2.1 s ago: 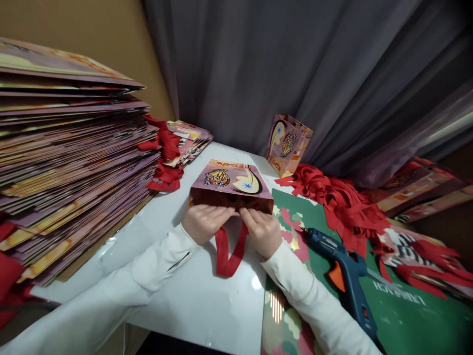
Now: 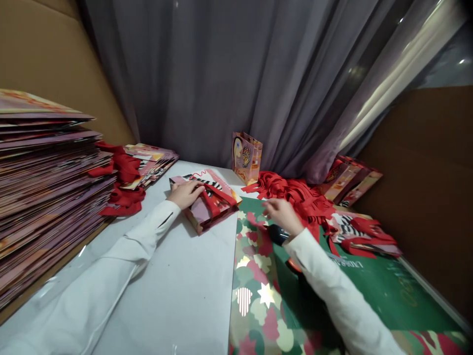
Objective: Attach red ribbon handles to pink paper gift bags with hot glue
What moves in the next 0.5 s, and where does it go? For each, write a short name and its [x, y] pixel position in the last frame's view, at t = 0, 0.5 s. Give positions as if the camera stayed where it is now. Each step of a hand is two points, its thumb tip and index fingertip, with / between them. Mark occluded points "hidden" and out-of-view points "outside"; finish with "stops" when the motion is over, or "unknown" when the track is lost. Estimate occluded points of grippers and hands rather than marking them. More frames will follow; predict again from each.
right hand: [263, 210]/[260, 212] [287, 193]/[284, 193]

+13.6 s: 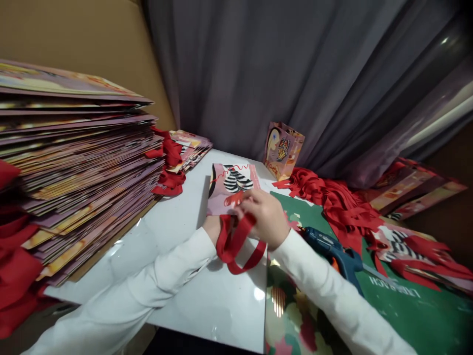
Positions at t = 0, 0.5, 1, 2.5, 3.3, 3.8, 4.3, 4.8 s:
red ribbon handle: hidden [245, 262] [244, 261] [243, 264] [239, 252] [239, 250] [237, 257] [246, 260]
right hand: [241, 206]/[239, 206] [239, 222]/[230, 184] [244, 206]/[230, 196] [256, 237]/[249, 228] [228, 265]/[225, 248] [239, 270]/[228, 260] [250, 254]/[239, 248] [302, 246]/[300, 242]

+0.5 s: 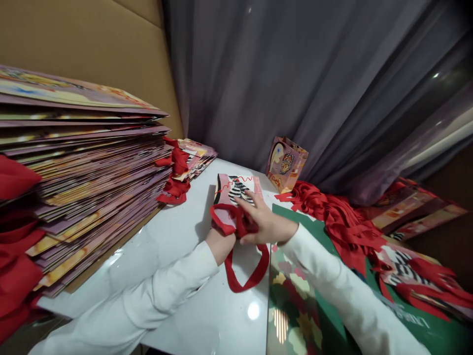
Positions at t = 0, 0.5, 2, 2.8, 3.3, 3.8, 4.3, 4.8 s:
red ribbon handle: [246, 278] [246, 277] [245, 280] [241, 268] [241, 265] [240, 273] [249, 276] [249, 276]
left hand: [233, 230]/[247, 219] [231, 238]/[239, 234] [227, 254]/[245, 243] [224, 248]/[246, 237] stops
right hand: [243, 236]/[235, 196] [248, 219]/[235, 208] [260, 252]/[252, 242] [230, 282]/[227, 263] [241, 287]/[230, 276] [253, 271]/[242, 263] [307, 265]/[304, 260] [337, 293]/[352, 307]

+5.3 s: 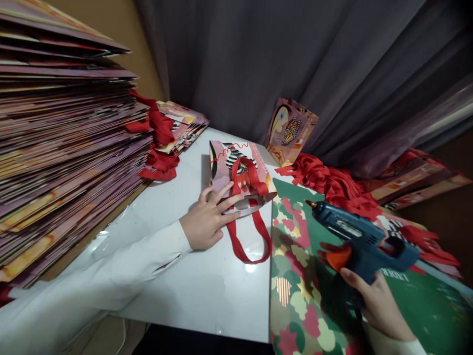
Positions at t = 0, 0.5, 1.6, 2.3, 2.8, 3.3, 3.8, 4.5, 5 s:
blue hot glue gun: [358, 240] [284, 220] [266, 206] [260, 205] [268, 205] [274, 206] [280, 207] [265, 212] [302, 213]
left hand: [219, 227]/[242, 215] [219, 227]/[244, 214] [205, 230]/[232, 219] [203, 234]/[233, 220] [202, 235]/[236, 219] [203, 236]/[236, 221] [205, 239]/[233, 223] stops
right hand: [340, 264]/[342, 262] [293, 226]/[283, 216] [270, 220]/[267, 219] [264, 221]/[262, 218] [273, 218]/[271, 217] unknown

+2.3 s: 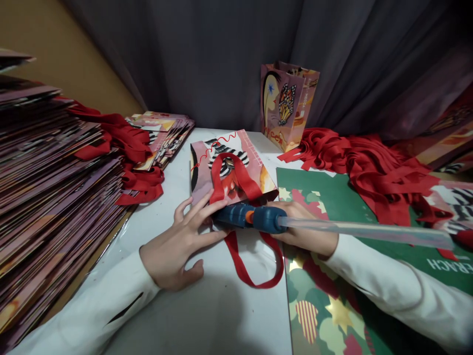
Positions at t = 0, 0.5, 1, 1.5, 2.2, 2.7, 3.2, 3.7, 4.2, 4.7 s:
pink paper gift bag: [230, 172] [229, 174] [227, 176] [217, 174] [214, 180] [214, 180] [224, 173] [226, 171] [226, 173] [224, 174]
blue hot glue gun: [253, 217] [264, 215] [276, 212] [286, 209] [267, 221] [318, 215] [276, 218] [257, 215] [268, 214] [283, 210]
left hand: [197, 259]/[229, 235] [195, 260]/[233, 233] [196, 261]/[233, 236] [198, 266]/[230, 240] [208, 266]/[230, 238] [203, 265]/[232, 237] [196, 264]/[232, 238] stops
right hand: [269, 229]/[265, 225] [278, 224]/[276, 224] unknown

